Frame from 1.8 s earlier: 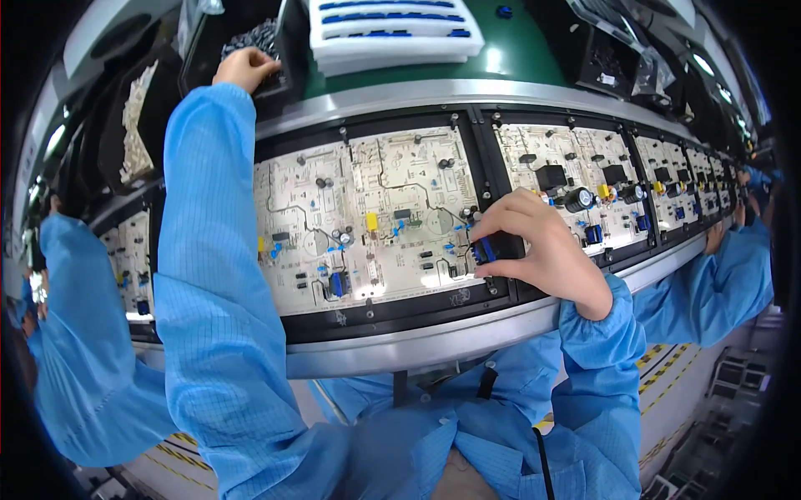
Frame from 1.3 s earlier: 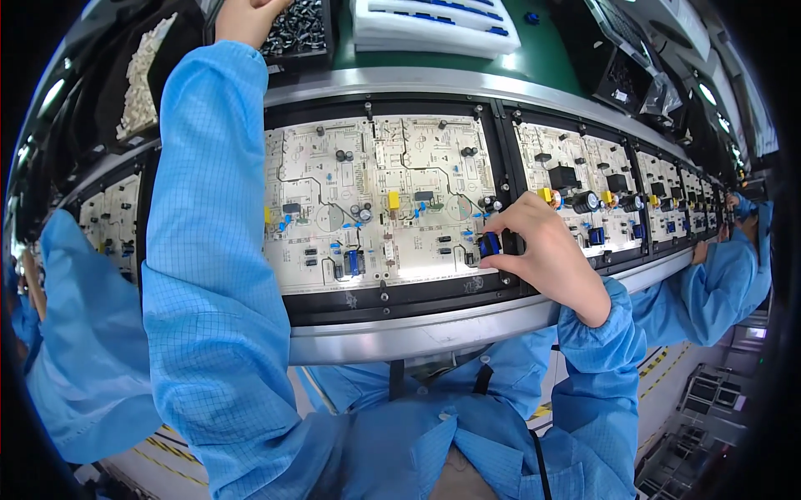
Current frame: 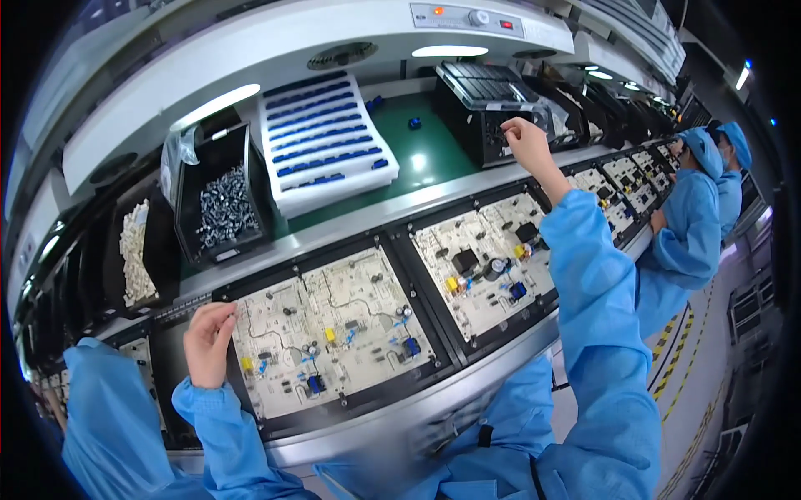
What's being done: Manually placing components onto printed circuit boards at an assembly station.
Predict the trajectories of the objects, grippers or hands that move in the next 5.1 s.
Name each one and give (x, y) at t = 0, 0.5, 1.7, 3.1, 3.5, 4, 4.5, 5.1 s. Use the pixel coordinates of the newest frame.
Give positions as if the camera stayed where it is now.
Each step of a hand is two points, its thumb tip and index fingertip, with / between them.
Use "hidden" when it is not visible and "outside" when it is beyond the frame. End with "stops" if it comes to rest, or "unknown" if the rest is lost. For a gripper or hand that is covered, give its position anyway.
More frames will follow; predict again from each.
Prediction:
clear plastic tray of black components: (486, 85) (486, 85) (482, 78) (499, 91) (517, 101) (411, 120) (338, 115) (351, 105)
small cylindrical capacitor: (235, 311) (215, 313) (214, 328) hidden hidden hidden hidden hidden
left hand: (230, 322)/(232, 310) (212, 322)/(211, 308) (216, 338)/(211, 319) (440, 84)/(444, 109) (483, 107)/(463, 117) (418, 148)/(396, 168) (382, 122)/(377, 138) (393, 120)/(394, 119)
right hand: (506, 134)/(503, 128) (505, 123)/(503, 117) (508, 96)/(503, 90) (510, 104)/(520, 119) (547, 114)/(553, 119) (442, 102)/(431, 106) (358, 81)/(356, 82) (406, 119)/(406, 111)

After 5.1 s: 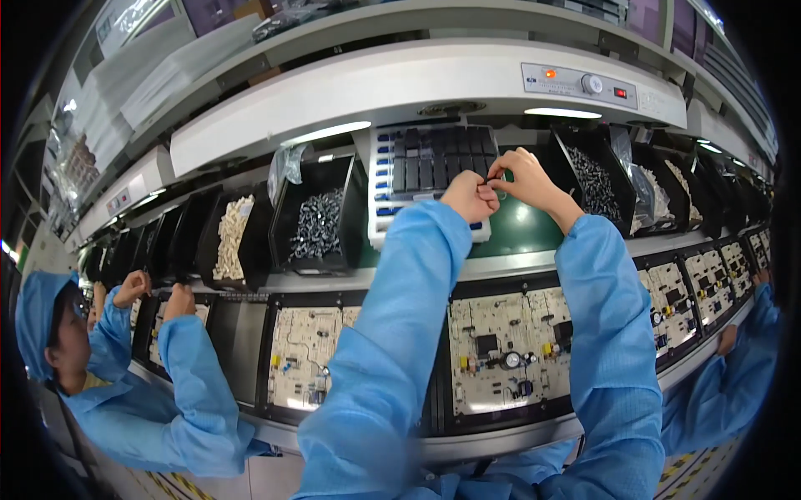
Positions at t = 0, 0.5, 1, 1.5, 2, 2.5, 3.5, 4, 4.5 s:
left hand: (481, 181)/(483, 180) (416, 184)/(420, 188) (279, 391)/(288, 383) (295, 400)/(297, 391) (288, 400)/(290, 400) (278, 397)/(288, 397) (293, 404)/(296, 394) (300, 406)/(296, 392) (305, 408)/(302, 394)
right hand: (493, 184)/(495, 175) (478, 190)/(480, 184) (496, 177)/(498, 170) (295, 323)/(292, 318) (289, 323)/(288, 320) (290, 334)/(284, 326) (426, 178)/(428, 171) (427, 176)/(423, 171) (429, 169)/(430, 164)

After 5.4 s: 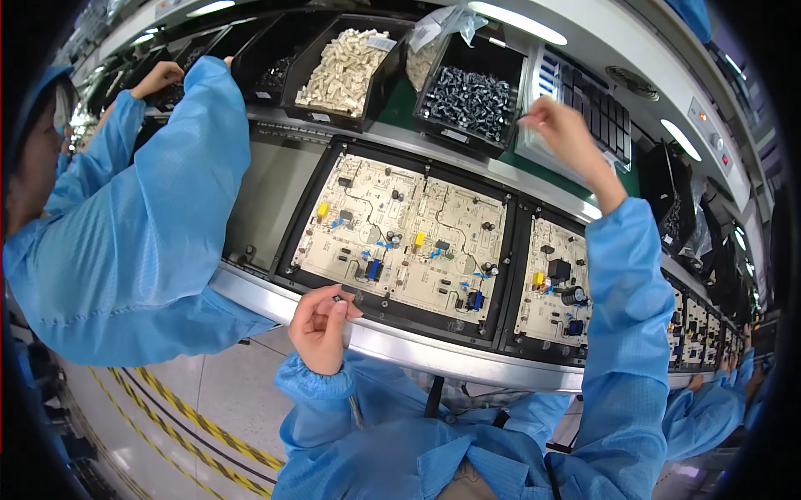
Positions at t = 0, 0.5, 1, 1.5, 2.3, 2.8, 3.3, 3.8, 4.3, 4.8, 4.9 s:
small cylindrical capacitor: (338, 299) (348, 305) (352, 307) (356, 309) (392, 290) (581, 198) (565, 195) (545, 221) (543, 234) (521, 233) (519, 235)
small black rectangular component: (522, 122) (437, 204) stops
left hand: (338, 303)/(334, 285) (349, 308)/(344, 290) (354, 312)/(351, 296) (359, 315)/(355, 299) (396, 297)/(395, 276) (577, 209)/(581, 196) (566, 204)/(569, 188) (545, 222)/(547, 215) (544, 237)/(545, 233) (523, 237)/(524, 232) (518, 239)/(520, 234)
right hand: (524, 124)/(532, 118) (439, 203)/(442, 197) (437, 203)/(443, 195) (436, 203)/(439, 194) (571, 238)/(567, 231) (619, 244)/(616, 233) (652, 251)/(652, 245) (646, 260)/(650, 258) (639, 263)/(643, 260) (634, 265)/(637, 262) (634, 265)/(636, 263)

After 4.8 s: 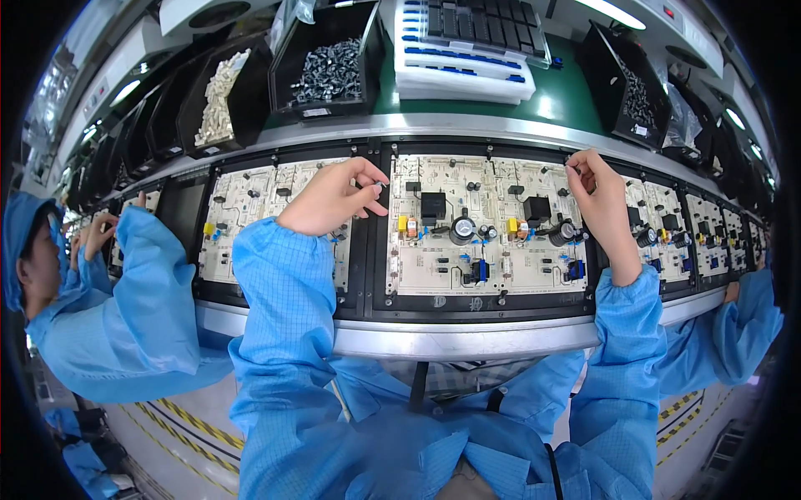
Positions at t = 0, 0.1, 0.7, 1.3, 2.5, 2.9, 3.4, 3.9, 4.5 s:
small cylindrical capacitor: (377, 184) (378, 186) (392, 179) (429, 159) hidden hidden hidden hidden hidden
left hand: (377, 187)/(384, 182) (375, 191)/(382, 185) (387, 194)/(394, 178) (428, 171)/(434, 160) (386, 249)/(397, 217) (415, 253)/(453, 231) (424, 291)/(458, 283) (379, 221)/(406, 197) (381, 203)/(412, 188)
right hand: (571, 171)/(574, 167) (571, 172)/(573, 168) (571, 176)/(573, 172) (572, 180)/(574, 174) (573, 187)/(575, 181) (573, 188)/(576, 176) (580, 188)/(581, 176) (569, 138)/(550, 111) (509, 184)/(475, 176)

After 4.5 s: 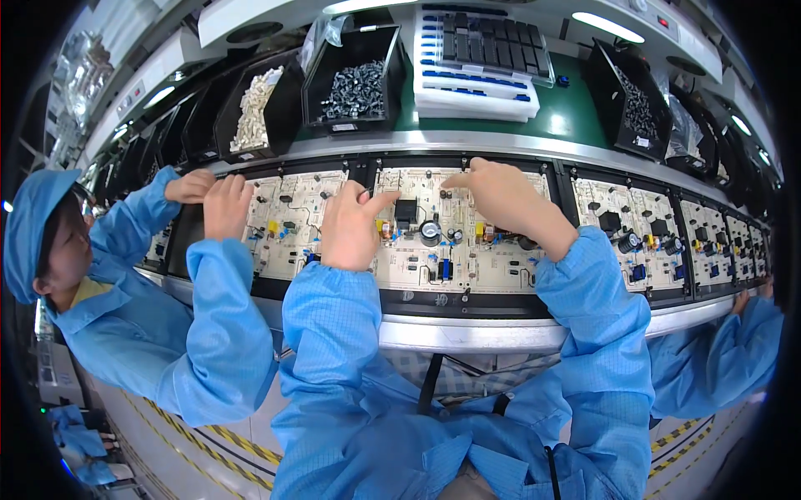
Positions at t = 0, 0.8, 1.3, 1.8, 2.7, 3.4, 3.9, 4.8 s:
left hand: (366, 208)/(392, 196) (352, 218)/(375, 192) (354, 218)/(375, 188) (354, 212)/(366, 181) (359, 213)/(369, 183) (373, 198)/(374, 183) (382, 197)/(376, 187) (362, 278)/(349, 270)
right hand: (482, 193)/(452, 186) (494, 160)/(468, 135) (481, 197)/(442, 172) (493, 219)/(466, 216) (533, 173)/(500, 164) (562, 169)/(544, 170) (557, 238)/(538, 258) (446, 290)/(429, 253)

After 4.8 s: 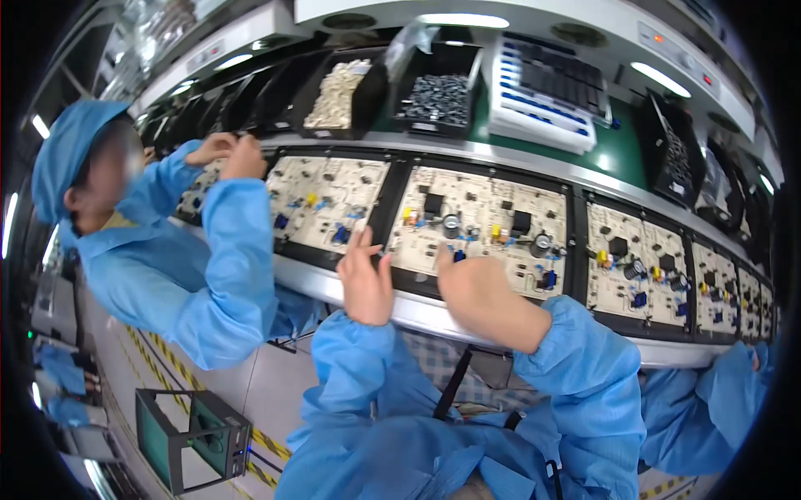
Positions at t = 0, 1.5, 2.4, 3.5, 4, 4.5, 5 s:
small cylindrical capacitor: hidden (358, 263) (362, 264) (370, 264) (373, 267) (380, 270) (391, 269)
left hand: (386, 257)/(376, 246) (357, 268)/(353, 260) (363, 269)/(356, 262) (369, 269)/(362, 262) (373, 271)/(366, 264) (379, 274)/(373, 266) (390, 275)/(387, 268)
right hand: (458, 279)/(450, 244) (608, 215)/(603, 210) (575, 213)/(581, 209) (578, 228)/(581, 223) (582, 233)/(580, 222) (587, 228)/(585, 218) (591, 230)/(589, 219)

